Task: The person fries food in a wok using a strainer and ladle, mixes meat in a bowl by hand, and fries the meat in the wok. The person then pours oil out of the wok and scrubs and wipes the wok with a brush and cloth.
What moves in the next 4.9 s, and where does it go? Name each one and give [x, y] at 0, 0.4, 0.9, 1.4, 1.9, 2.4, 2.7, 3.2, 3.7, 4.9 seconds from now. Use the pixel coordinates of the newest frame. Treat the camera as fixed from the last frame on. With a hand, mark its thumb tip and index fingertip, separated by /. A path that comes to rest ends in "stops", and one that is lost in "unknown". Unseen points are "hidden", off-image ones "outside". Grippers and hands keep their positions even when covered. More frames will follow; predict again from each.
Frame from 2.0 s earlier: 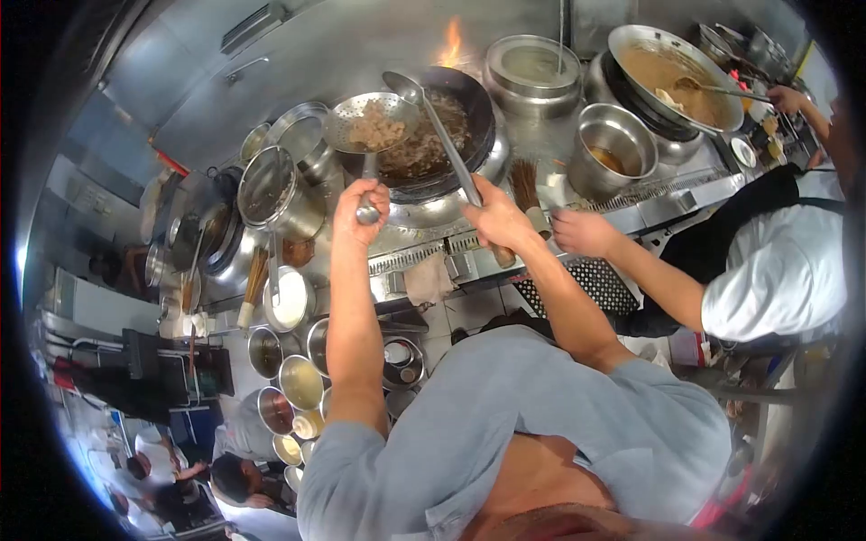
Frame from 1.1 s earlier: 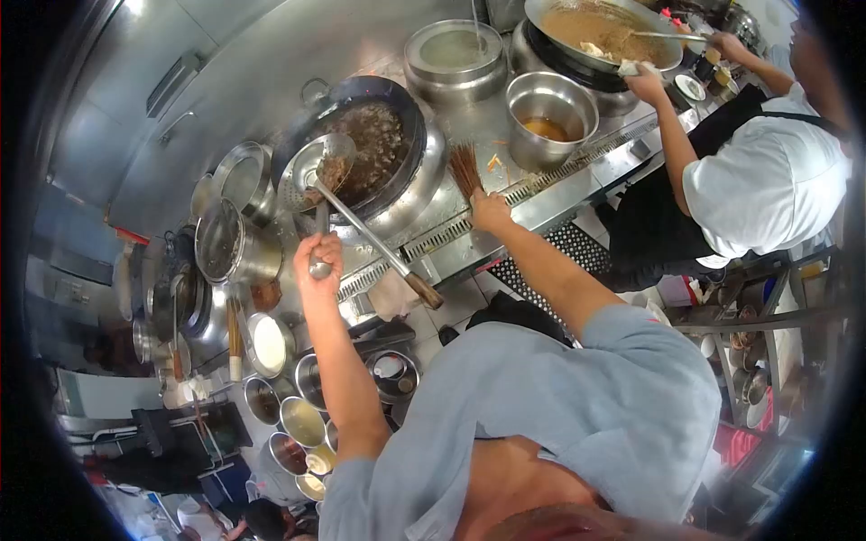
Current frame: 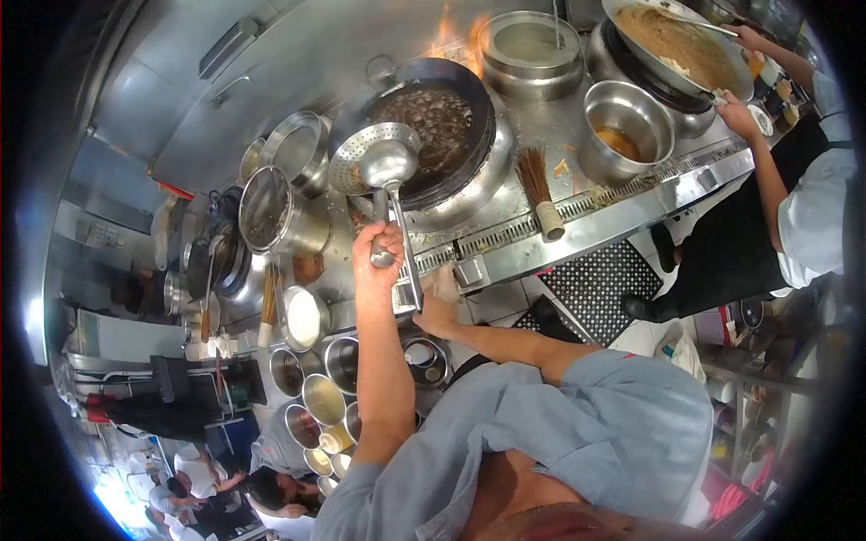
perforated steel strainer: [374, 158] [356, 163] [362, 147] [365, 136] [370, 134] [369, 137] [369, 139] [365, 142] [352, 133] [325, 130]
long-handled steel ladle: [398, 216] [415, 215] [414, 189] [416, 176] [426, 178] [429, 184] [429, 185] [423, 181] [416, 183] [437, 134]
left hand: [379, 223]/[382, 229] [373, 231]/[376, 234] [382, 218]/[383, 221] [381, 219]/[377, 216] [385, 218]/[380, 217] [384, 219]/[380, 219] [384, 219]/[381, 220] [381, 216]/[383, 223] [387, 222]/[379, 219] [352, 222]/[340, 217]
right hand: [415, 314]/[427, 297] [472, 285]/[480, 273] [460, 242]/[470, 237] [451, 233]/[461, 229] [460, 242]/[468, 243] [461, 243]/[470, 247] [459, 246]/[466, 244] [464, 243]/[472, 233] [456, 237]/[466, 229] [501, 175]/[500, 163]

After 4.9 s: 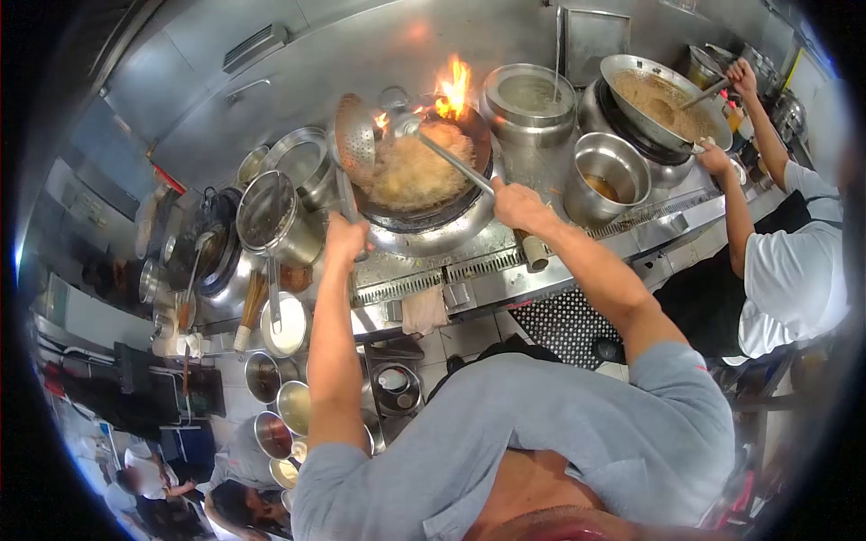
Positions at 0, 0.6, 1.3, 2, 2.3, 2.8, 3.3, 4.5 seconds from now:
perforated steel strainer: [355, 138] [362, 154] [423, 155] [391, 170] [394, 168] [415, 159] [378, 150] [379, 148]
long-handled steel ladle: [451, 160] [430, 147] [482, 167] [468, 141] [480, 146] [467, 142] [460, 146] [451, 127]
left hand: [365, 225]/[352, 221] [381, 219]/[380, 223] [439, 193]/[432, 197] [396, 208]/[392, 214] [410, 208]/[403, 210] [414, 194]/[416, 201] [387, 186]/[385, 192] [379, 221]/[386, 221]
right hand: [502, 201]/[501, 191] [462, 172]/[462, 164] [509, 220]/[509, 211] [490, 184]/[488, 175] [498, 183]/[496, 182] [499, 198]/[494, 183] [491, 205]/[488, 192] [480, 183]/[472, 162]

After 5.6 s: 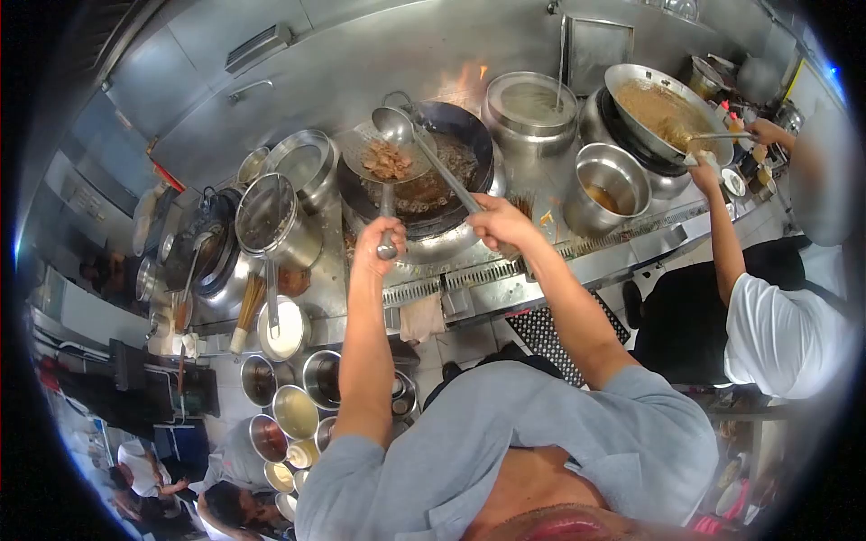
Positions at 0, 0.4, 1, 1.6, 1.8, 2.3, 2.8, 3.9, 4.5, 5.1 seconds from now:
perforated steel strainer: [386, 153] [388, 150] [402, 161] [392, 140] [367, 152] [337, 247] [348, 267] [353, 261] stops
long-handled steel ladle: [436, 162] [440, 178] [422, 199] [435, 164] [429, 183] [389, 260] [364, 263] [421, 260] [441, 364] [426, 458]
left hand: [393, 221]/[394, 223] [399, 219]/[398, 224] [414, 215]/[409, 219] [411, 228]/[405, 222] [375, 239]/[377, 237] [374, 337]/[384, 344] [371, 341]/[380, 341] [494, 415]/[497, 414] [426, 441]/[436, 440] [533, 484]/[533, 474]
right hand: [472, 222]/[465, 204] [482, 237]/[475, 210] [451, 210]/[431, 213] [453, 199]/[438, 195] [434, 223]/[427, 223] [398, 303]/[411, 304] [382, 309]/[376, 305] [480, 308]/[455, 311] [539, 374]/[513, 383] [514, 410]/[495, 421]

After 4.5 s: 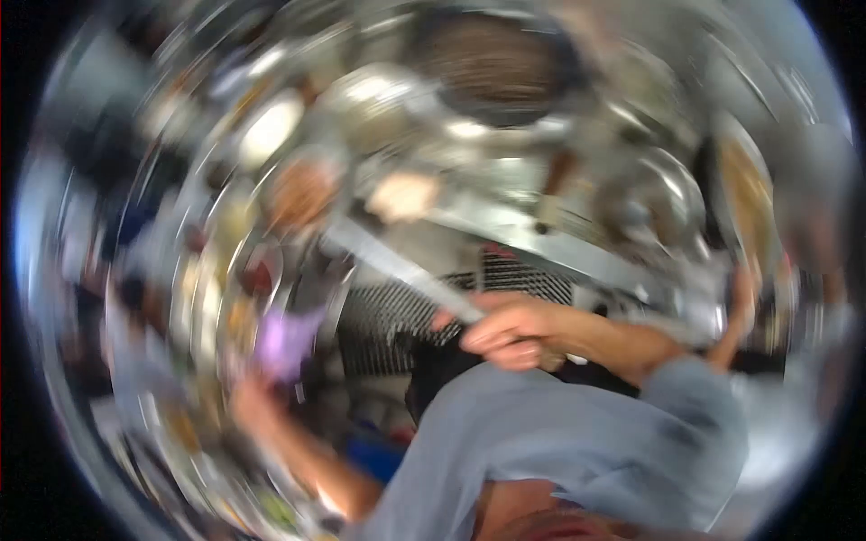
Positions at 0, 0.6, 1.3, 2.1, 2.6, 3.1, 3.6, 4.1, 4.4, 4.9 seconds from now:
long-handled steel ladle: [379, 257] [309, 348] [286, 509] [273, 467] [517, 195] [655, 126] [589, 8] [416, 113] [374, 131] [328, 211]
white cloth: outside outside outside [349, 474] [479, 298] [505, 289] [417, 161] [334, 218] [327, 202] [335, 313]
left hand: [323, 328]/[334, 332] [400, 430]/[407, 419] outside [344, 494]/[340, 468] [469, 306]/[472, 271] [514, 279]/[514, 282] [410, 136]/[412, 140] [325, 201]/[341, 199] [323, 185]/[323, 180] [316, 311]/[329, 295]
right hand: [477, 340]/[444, 329] [425, 358]/[400, 354] [337, 505]/[328, 498] [354, 481]/[336, 471] [526, 346]/[529, 336] [625, 245]/[626, 240] [608, 68]/[609, 61] [463, 173]/[465, 147] [432, 176]/[419, 173] [466, 263]/[431, 245]

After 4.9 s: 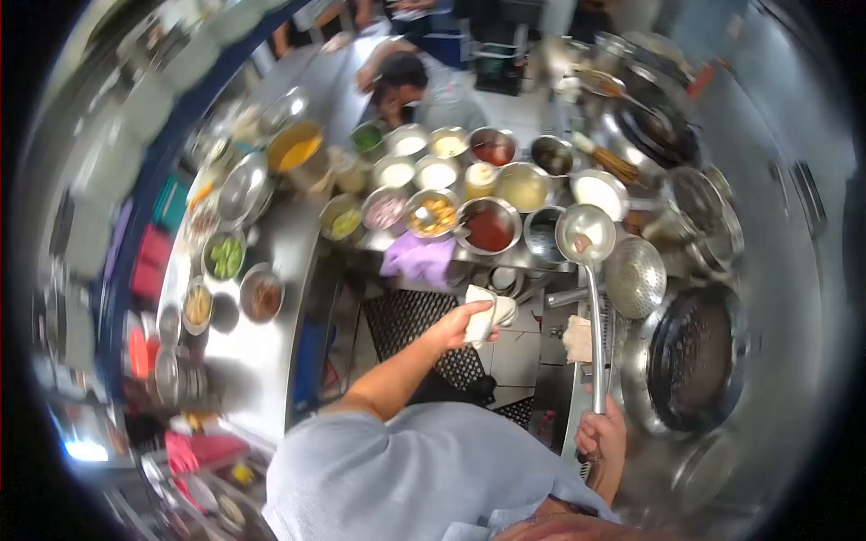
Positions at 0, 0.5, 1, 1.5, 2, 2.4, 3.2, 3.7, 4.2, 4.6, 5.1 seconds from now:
long-handled steel ladle: [595, 304] [267, 267] [294, 300] [733, 392] [781, 392] [788, 357] [809, 298] [809, 255] [807, 240] [808, 237] [808, 231]
black wok: [701, 356] [701, 356] [701, 356] [701, 356] [701, 356] [708, 367] [736, 324] [747, 290] [751, 279] [754, 277] [758, 270]
white cloth: [484, 314] [295, 324] [302, 316] [587, 374] [675, 359] [678, 366] [703, 311] [708, 278] stops
left hand: [491, 301]/[504, 307] [274, 316]/[300, 304] [284, 306]/[309, 297] [599, 361]/[598, 377] [691, 353]/[682, 360] [686, 366]/[686, 367] [702, 322]/[708, 315] [716, 267]/[717, 272] [717, 256]/[717, 269] stops
right hand: [589, 418]/[590, 388] [327, 375]/[324, 341] [354, 381]/[346, 345] [632, 460]/[649, 447] [761, 430]/[761, 429] [793, 387]/[789, 391] [819, 339]/[820, 339] [824, 294]/[822, 298] [824, 277]/[822, 283] [824, 272]/[821, 278] [824, 264]/[821, 271]

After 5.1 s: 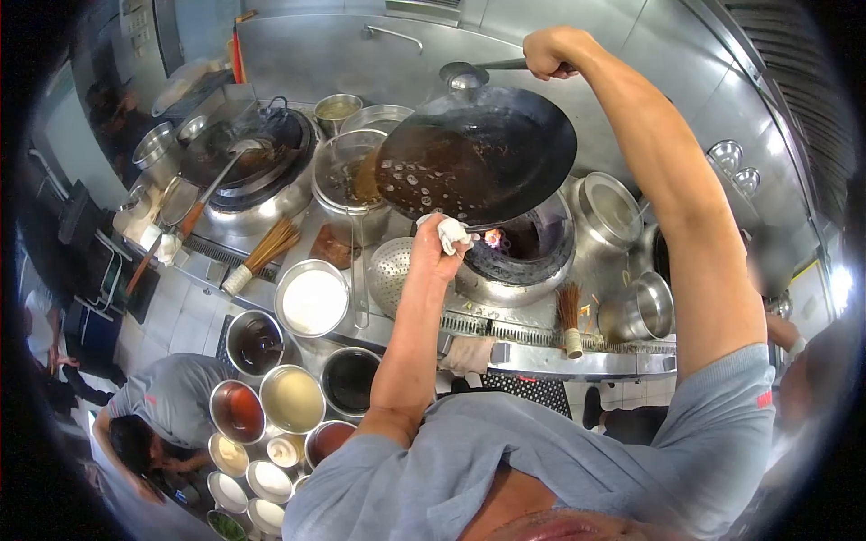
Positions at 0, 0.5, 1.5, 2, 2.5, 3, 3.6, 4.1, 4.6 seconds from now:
long-handled steel ladle: [494, 66] [490, 60] [454, 37] [611, 149] [665, 209] [664, 232] [634, 252] [621, 235] [660, 226]
black wok: [476, 156] [477, 148] [469, 117] [496, 133] [555, 221] [563, 219] [560, 221] [560, 221] [565, 213]
white cloth: [451, 233] [450, 228] [444, 208] [475, 235] [506, 291] [514, 278] [499, 382] [499, 374] [503, 276]
left hand: [439, 212]/[453, 218] [442, 208]/[452, 213] [430, 188]/[458, 192] [463, 220]/[474, 219] [509, 275]/[506, 275] [519, 267]/[517, 265] [501, 371]/[505, 358] [486, 359]/[498, 355] [506, 261]/[504, 262]
right hand: [552, 74]/[550, 79] [547, 67]/[551, 71] [510, 44]/[511, 50] [570, 82]/[572, 84] [660, 245]/[659, 250] [654, 226]/[657, 228] [634, 267]/[631, 271] [629, 300]/[629, 277] [653, 231]/[653, 230]

